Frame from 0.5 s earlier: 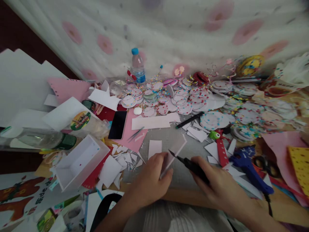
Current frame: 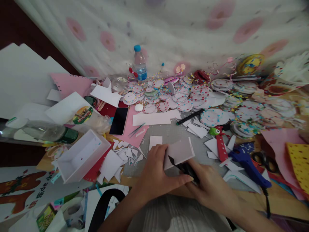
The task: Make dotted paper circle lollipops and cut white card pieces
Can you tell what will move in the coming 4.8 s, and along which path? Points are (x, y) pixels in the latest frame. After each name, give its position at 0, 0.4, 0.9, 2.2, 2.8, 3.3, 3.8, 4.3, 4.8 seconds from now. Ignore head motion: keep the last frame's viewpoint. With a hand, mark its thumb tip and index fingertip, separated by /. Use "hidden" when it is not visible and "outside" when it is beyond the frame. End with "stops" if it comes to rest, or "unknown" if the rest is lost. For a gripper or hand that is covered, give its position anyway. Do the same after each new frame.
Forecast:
black craft knife: (187, 170) (186, 175) (187, 173) (190, 175) (190, 178) (189, 178) (189, 177) (190, 180) (200, 153)
long white card piece: (174, 156) (172, 159) (171, 157) (170, 172) (169, 156) (168, 154) (167, 153) (167, 174) (155, 173)
left hand: (191, 179)/(173, 148) (184, 176)/(172, 153) (185, 173)/(172, 156) (187, 190)/(178, 184) (178, 174)/(163, 153) (177, 178)/(162, 150) (180, 178)/(161, 147) (184, 200)/(176, 183) (164, 176)/(176, 177)
right hand: (187, 177)/(182, 171) (184, 182)/(175, 174) (183, 179)/(175, 174) (188, 180)/(178, 171) (186, 183)/(179, 178) (187, 185)/(178, 172) (186, 185)/(178, 181) (190, 190)/(177, 173) (195, 156)/(193, 148)

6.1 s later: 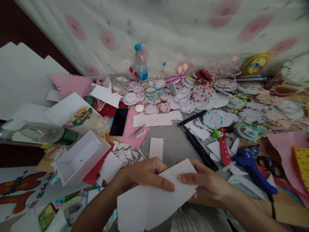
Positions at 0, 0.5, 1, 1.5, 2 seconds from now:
long white card piece: (155, 198) (152, 203) (148, 219) (161, 212) (172, 156)
small white card piece: hidden hidden hidden (203, 187) (201, 165)
left hand: (176, 190)/(174, 195) (170, 193)/(170, 198) (167, 208)/(173, 212) (165, 184)/(171, 181) (170, 138)/(162, 125)
right hand: (180, 179)/(176, 180) (178, 183)/(173, 184) (176, 194)/(171, 193) (204, 186)/(200, 188) (200, 165)/(195, 162)

